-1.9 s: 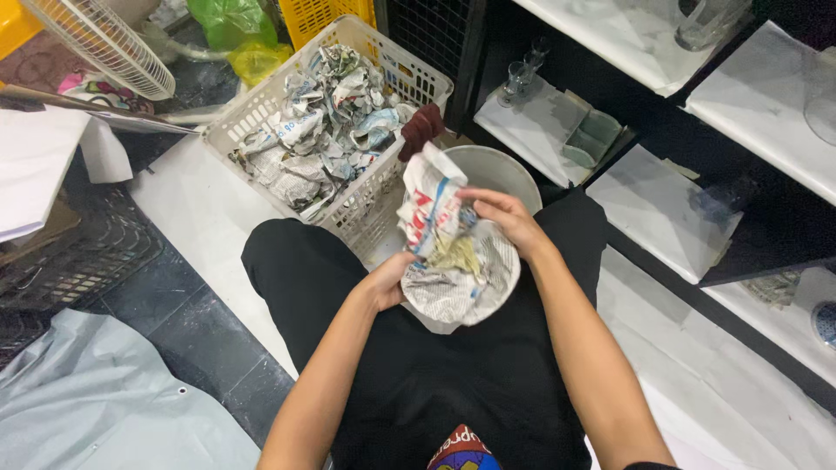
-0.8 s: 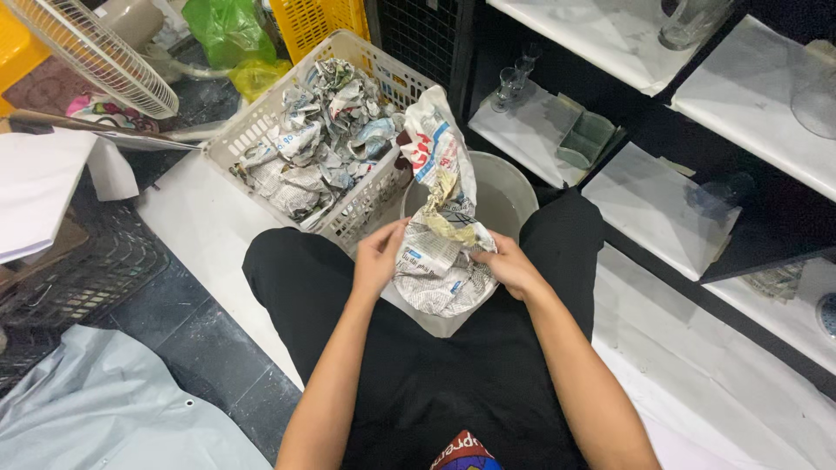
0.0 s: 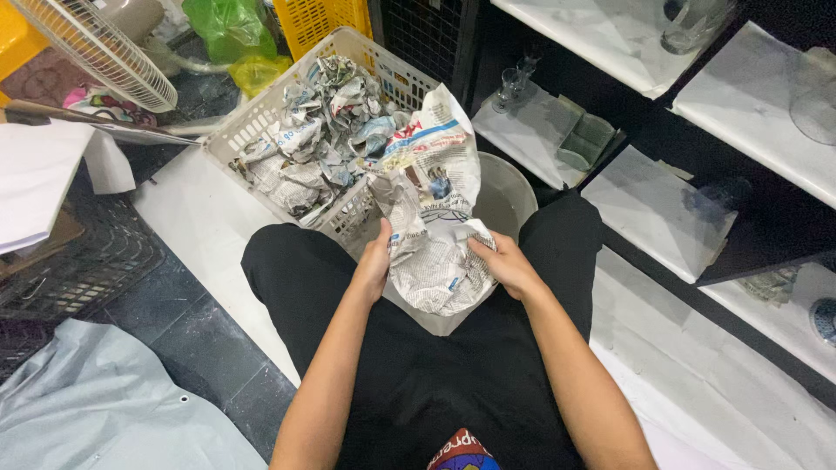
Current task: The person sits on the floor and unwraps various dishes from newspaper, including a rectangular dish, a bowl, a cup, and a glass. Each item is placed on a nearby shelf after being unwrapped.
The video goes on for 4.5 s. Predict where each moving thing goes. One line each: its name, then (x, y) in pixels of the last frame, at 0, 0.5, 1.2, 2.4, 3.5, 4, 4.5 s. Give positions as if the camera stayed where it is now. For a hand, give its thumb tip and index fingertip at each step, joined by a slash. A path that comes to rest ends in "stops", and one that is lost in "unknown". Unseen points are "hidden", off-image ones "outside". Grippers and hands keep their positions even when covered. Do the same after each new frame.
white ceramic bowl with blue motif: hidden hidden (455, 292) (512, 193) (520, 214) (450, 282) (462, 268)
newspaper sheet with red and blue print: (435, 215) (444, 204) (445, 222) (417, 180) (400, 191) (382, 192) (419, 174)
left hand: (385, 220)/(412, 235) (357, 213)/(368, 212) (401, 226)/(415, 230) (349, 218)/(380, 200) (360, 217)/(349, 201) (378, 225)/(363, 211) (375, 226)/(386, 214)
right hand: (471, 243)/(463, 240) (479, 232)/(471, 224) (471, 226)/(468, 235) (527, 203)/(499, 204) (515, 212)/(510, 202) (447, 251)/(436, 246) (475, 238)/(470, 227)

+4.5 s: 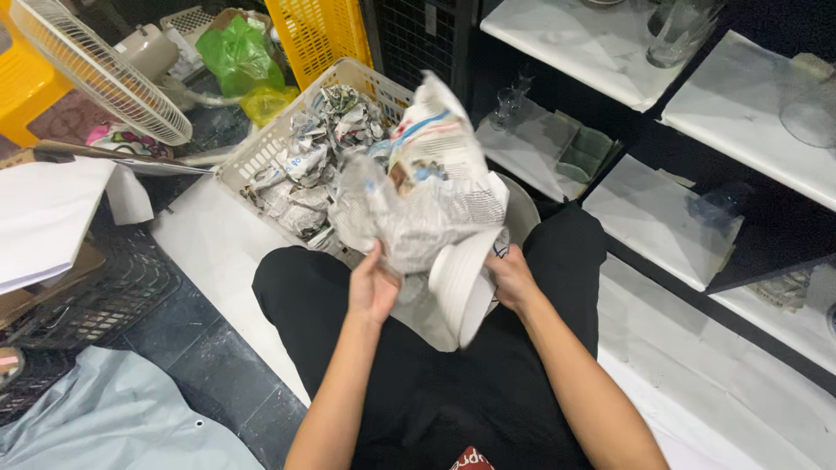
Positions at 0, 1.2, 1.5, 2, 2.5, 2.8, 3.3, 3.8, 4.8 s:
white ceramic bowl with blue motif: (464, 283) (447, 315) (448, 329) (466, 351) (477, 349) (476, 315) (455, 326) (456, 317) (421, 230)
newspaper sheet with red and blue print: (418, 193) (406, 202) (395, 210) (427, 285) (421, 317) (428, 269) (431, 249) (424, 252) (354, 162)
left hand: (377, 245)/(388, 233) (411, 260)/(413, 243) (404, 255)/(400, 241) (429, 301)/(436, 291) (425, 306)/(432, 284) (411, 266)/(409, 250) (422, 267)/(418, 244) (418, 254)/(400, 245) (346, 140)/(335, 134)
right hand: (475, 253)/(471, 242) (444, 279)/(440, 278) (440, 291)/(444, 288) (455, 315)/(437, 293) (457, 313)/(436, 290) (476, 277)/(463, 271) (451, 288)/(444, 270) (454, 274)/(450, 272) (422, 191)/(406, 185)

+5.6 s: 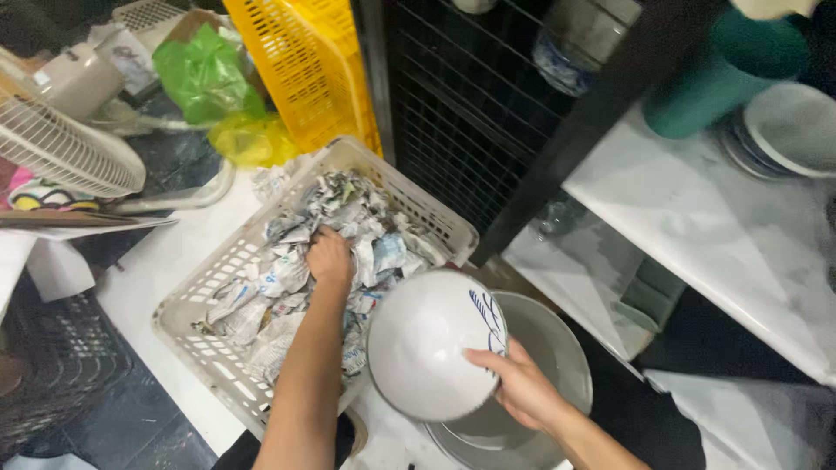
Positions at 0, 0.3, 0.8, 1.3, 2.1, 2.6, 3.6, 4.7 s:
white ceramic bowl with blue motif: (435, 345) (452, 324) (568, 403) outside (700, 381) (698, 361) (717, 396) (717, 396)
newspaper sheet with red and blue print: (337, 255) (354, 251) (349, 262) stops
left hand: (350, 239)/(323, 234) (359, 244)/(333, 245) (521, 411)/(523, 365) outside/(690, 456) outside/(702, 458) outside (393, 313)/(397, 296) (274, 282)/(275, 272)
right hand: (473, 352)/(469, 329) (502, 364)/(488, 312) (626, 464)/(610, 401) outside (699, 428)/(697, 378) (710, 402)/(703, 358) (483, 367)/(478, 350) (364, 346)/(386, 320)

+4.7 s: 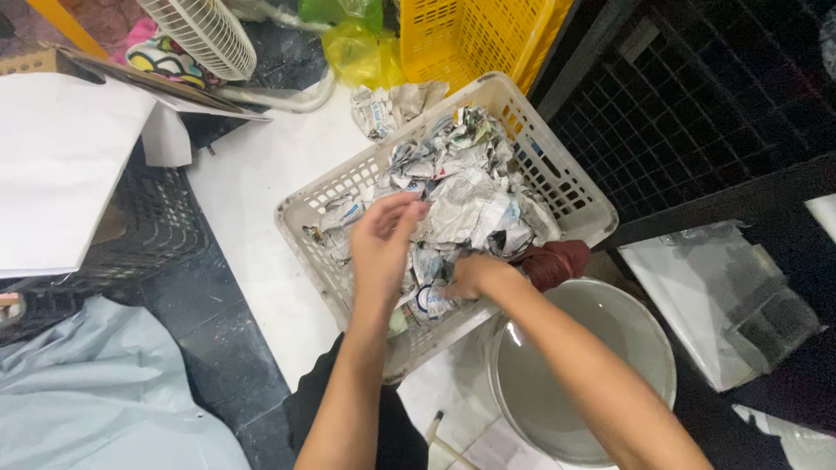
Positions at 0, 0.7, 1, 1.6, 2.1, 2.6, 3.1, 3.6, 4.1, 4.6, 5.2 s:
newspaper sheet with black text: hidden (384, 255) (384, 255) (380, 261) (473, 262) (568, 344) (533, 345) (565, 333) (559, 346) (559, 348) (570, 352)
left hand: (416, 210)/(415, 199) (350, 195)/(353, 184) (333, 200)/(336, 190) (339, 199)/(341, 187) (450, 236)/(460, 218) (546, 326)/(555, 314) (557, 333)/(565, 308) (555, 338)/(556, 274) (558, 348)/(579, 295) (544, 349)/(592, 315) (551, 356)/(582, 300)
right hand: (446, 297)/(468, 277) (394, 265)/(393, 232) (362, 284)/(352, 256) (368, 302)/(371, 237) (498, 259)/(492, 237) (617, 351)/(598, 313) (580, 327)/(569, 294) (551, 354)/(579, 321) (576, 347)/(583, 341) (566, 354)/(567, 343) (594, 357)/(587, 343)

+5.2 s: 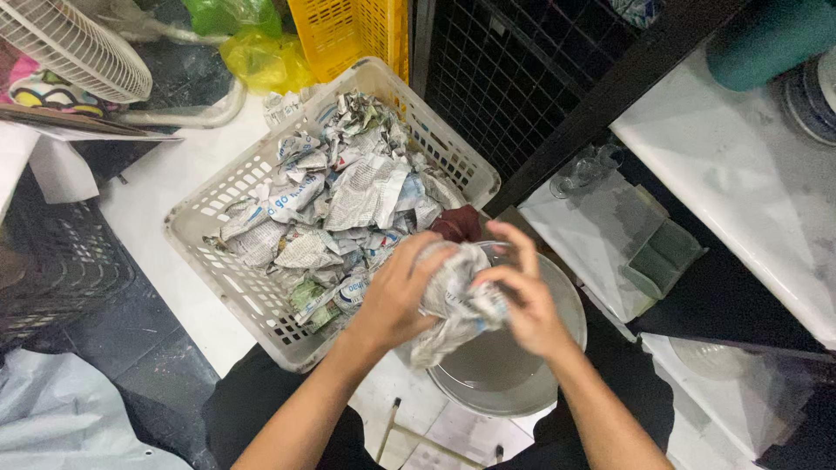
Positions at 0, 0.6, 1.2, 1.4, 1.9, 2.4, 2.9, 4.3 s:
ceramic cup with colorful stripes: hidden (418, 263) (416, 261) (437, 274) (466, 298) (497, 272) (477, 311) (564, 256)
newspaper sheet with black text: (457, 300) (483, 248) (452, 210) (463, 217) (483, 235) (433, 226) (428, 203) (426, 218)
left hand: (446, 308)/(451, 247) (427, 284)/(423, 243) (438, 272)/(403, 213) (459, 290)/(429, 219) (443, 311)/(450, 229) (383, 232)/(379, 202) (357, 224)/(379, 201) (383, 233)/(384, 219)
right hand: (481, 300)/(474, 289) (555, 246)/(529, 232) (566, 264)/(586, 250) (476, 288)/(492, 244) (454, 316)/(480, 237) (477, 310)/(489, 237) (477, 358)/(452, 281) (574, 275)/(544, 230)

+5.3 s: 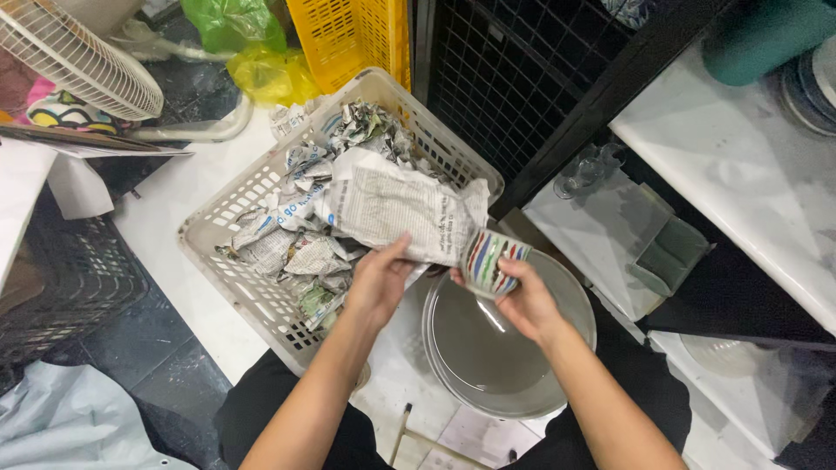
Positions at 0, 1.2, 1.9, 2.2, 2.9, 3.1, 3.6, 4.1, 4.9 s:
ceramic cup with colorful stripes: (494, 264) (500, 293) (531, 297) (499, 303) (521, 271) (511, 285) (519, 302) (499, 315) (470, 315)
newspaper sheet with black text: (402, 206) (438, 250) (430, 311) (420, 314) (435, 264) (435, 263) (441, 282) (428, 280) (401, 265)
left hand: (397, 233)/(403, 223) (436, 301)/(429, 224) (431, 277)/(413, 259) (432, 286)/(423, 247) (429, 297)/(422, 219) (429, 287)/(423, 226) (433, 276)/(433, 273) (438, 279)/(436, 244) (401, 259)/(410, 242)
right hand: (503, 260)/(470, 250) (520, 314)/(480, 268) (550, 335)/(494, 253) (520, 340)/(479, 285) (525, 304)/(501, 230) (526, 318)/(484, 254) (549, 336)/(482, 270) (532, 346)/(462, 288) (488, 350)/(443, 286)

